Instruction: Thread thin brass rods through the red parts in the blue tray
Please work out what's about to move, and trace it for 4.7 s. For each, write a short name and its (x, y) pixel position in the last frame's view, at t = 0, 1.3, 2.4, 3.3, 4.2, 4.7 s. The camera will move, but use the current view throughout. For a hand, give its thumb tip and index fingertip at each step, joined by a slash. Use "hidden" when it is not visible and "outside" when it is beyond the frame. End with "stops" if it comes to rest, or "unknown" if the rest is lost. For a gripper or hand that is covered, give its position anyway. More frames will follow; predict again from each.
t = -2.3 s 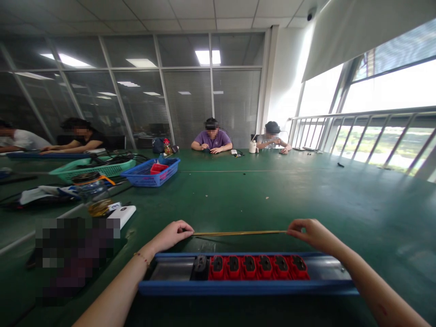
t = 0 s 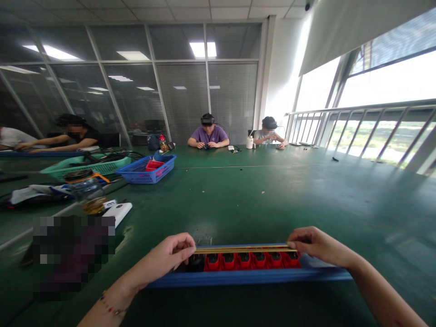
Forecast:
thin brass rod: (244, 248) (269, 223) (235, 227) (235, 227) (235, 227) (231, 227)
thin brass rod: (244, 250) (246, 250) (243, 240) (236, 226) (236, 226) (231, 225)
thin brass rod: (244, 252) (241, 252) (241, 252) (242, 249) (244, 225) (232, 228)
left hand: (197, 247)/(194, 254) (196, 249)/(193, 255) (181, 233)/(183, 231) (197, 225)/(196, 225) (196, 226)/(194, 228) (193, 230)/(197, 228)
right hand: (291, 245)/(290, 252) (313, 212)/(315, 222) (277, 218)/(271, 218) (302, 256)/(298, 252) (285, 222)/(287, 225) (269, 227)/(265, 226)

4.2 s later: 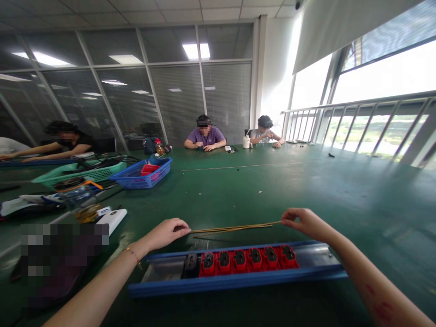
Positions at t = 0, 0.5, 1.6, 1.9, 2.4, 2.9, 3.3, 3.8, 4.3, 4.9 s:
thin brass rod: (232, 230) (227, 229) (238, 251) (239, 253) (238, 253) (242, 246) (254, 234) (228, 232) (225, 233) (228, 235)
thin brass rod: (232, 228) (227, 228) (239, 252) (239, 254) (239, 254) (245, 255) (247, 254) (242, 255) (243, 255) (224, 222)
thin brass rod: (237, 227) (226, 231) (236, 256) (236, 259) (234, 260) stops
left hand: (191, 230)/(190, 232) (188, 234)/(192, 232) (189, 255)/(191, 252) (191, 254)/(191, 253) (191, 253)/(193, 256) (191, 255)/(194, 256) (190, 255)/(194, 250) (185, 251)/(183, 259) (183, 256)/(183, 265) (169, 231)/(173, 227)
right hand: (281, 221)/(283, 224) (266, 227)/(262, 227) (291, 248)/(284, 239) (288, 247)/(283, 246) (288, 250)/(294, 255) (292, 233)/(301, 245) (302, 222)/(311, 236) (277, 227)/(271, 226) (274, 229)/(267, 227) (277, 222)/(269, 218)

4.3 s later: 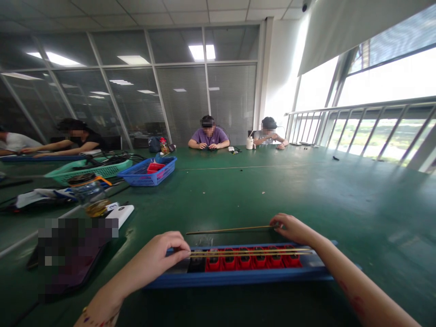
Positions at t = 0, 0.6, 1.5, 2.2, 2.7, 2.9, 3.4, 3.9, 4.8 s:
thin brass rod: (230, 231) (234, 233) (234, 233) (234, 233) (234, 233) (234, 233) (233, 233) (234, 226) (242, 252)
thin brass rod: (248, 252) (230, 220) (235, 230) (234, 231) (234, 231) (234, 231) (234, 232) (235, 224) (242, 254)
thin brass rod: (245, 255) (245, 255) (239, 254) (245, 230) (233, 236) (233, 236) (234, 234) (235, 226) (242, 256)
left hand: (191, 250)/(190, 259) (178, 226)/(181, 223) (191, 234)/(191, 235) (192, 230)/(193, 228) (193, 237)/(194, 232) (192, 237)/(196, 234) (188, 240)/(192, 239) (193, 229)/(199, 225) (194, 252)/(191, 252)
right hand: (278, 229)/(271, 227) (281, 222)/(272, 218) (298, 255)/(298, 252) (296, 225)/(295, 233) (274, 230)/(274, 231) (276, 229)/(269, 226) (276, 232)/(272, 231) (271, 225)/(267, 219) (291, 254)/(292, 248)

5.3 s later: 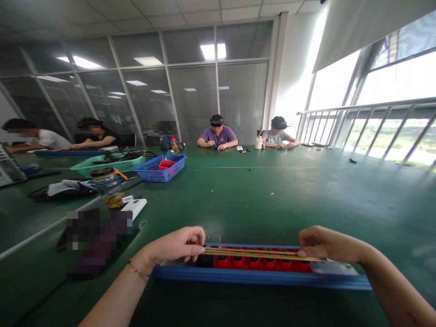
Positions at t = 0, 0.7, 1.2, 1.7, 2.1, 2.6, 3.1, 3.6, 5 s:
thin brass rod: (252, 252) (263, 227) (246, 230) (250, 234) (250, 234) (250, 234) (250, 234) (250, 234) (243, 234)
thin brass rod: (252, 253) (259, 254) (258, 254) (260, 249) (252, 229) (250, 232) (251, 233) (251, 233) (243, 234)
thin brass rod: (258, 256) (258, 254) (258, 254) (258, 254) (258, 254) (258, 254) (258, 253) (272, 230) (243, 235)
left hand: (205, 250)/(202, 248) (205, 251)/(202, 247) (201, 248)/(199, 253) (203, 237)/(204, 243) (201, 225)/(201, 228) (209, 231)/(208, 229) (206, 232)/(205, 234) (207, 232)/(205, 234) (202, 233)/(207, 235)
right hand: (302, 253)/(312, 257) (305, 221)/(303, 224) (295, 233)/(285, 233) (292, 230)/(283, 228) (296, 217)/(289, 212) (311, 241)/(306, 238) (318, 256)/(313, 254) (334, 231)/(327, 233) (286, 237)/(273, 234)

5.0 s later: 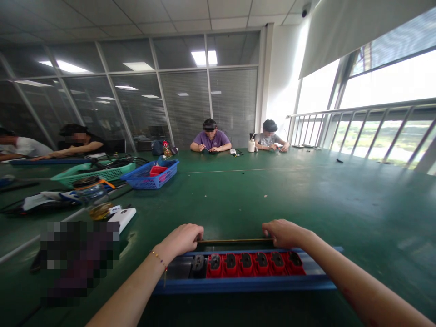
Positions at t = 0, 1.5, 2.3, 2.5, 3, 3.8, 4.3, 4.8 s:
thin brass rod: (236, 241) (244, 255) (250, 247) (262, 238) (247, 234) (234, 240) stops
thin brass rod: (236, 240) (244, 257) (253, 258) (253, 258) (251, 258) (248, 253) (216, 226) (231, 239)
thin brass rod: (236, 242) (244, 260) (238, 261) stops
left hand: (194, 242)/(200, 244) (200, 254)/(199, 258) (200, 254)/(200, 252) (200, 255)/(200, 251) (195, 254)/(192, 260) (189, 245)/(190, 252) (163, 219)/(164, 220) (186, 233)/(185, 238)
right hand: (278, 241)/(266, 237) (293, 255)/(293, 251) (299, 239)/(303, 248) (318, 216)/(318, 228) (295, 229)/(293, 230) (281, 234)/(276, 235) (282, 232)/(276, 231) (280, 237)/(277, 248)

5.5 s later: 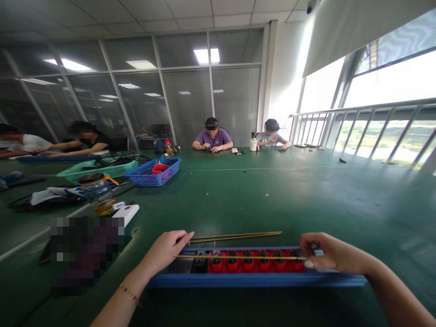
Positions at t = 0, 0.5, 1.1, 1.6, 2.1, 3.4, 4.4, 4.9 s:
thin brass rod: (236, 238) (236, 238) (236, 238) (236, 238) (233, 236) (247, 252) (268, 226) (235, 232)
thin brass rod: (236, 235) (236, 235) (236, 235) (236, 235) (233, 235) (247, 255) (251, 254) (247, 253)
thin brass rod: (241, 257) (257, 241) (251, 239) (235, 239) (234, 238) (247, 257) stops
left hand: (195, 234)/(190, 249) (195, 237)/(193, 249) (193, 235)/(192, 247) (193, 243)/(196, 233) (187, 240)/(193, 240) (197, 249)/(193, 258) (194, 249)/(191, 257) (190, 251)/(187, 261)
right hand: (307, 264)/(309, 261) (316, 223)/(316, 236) (302, 235)/(305, 242) (275, 236)/(275, 236) (278, 238)/(270, 236) (299, 250)/(295, 251) (318, 219)/(322, 231) (282, 233)/(276, 233)

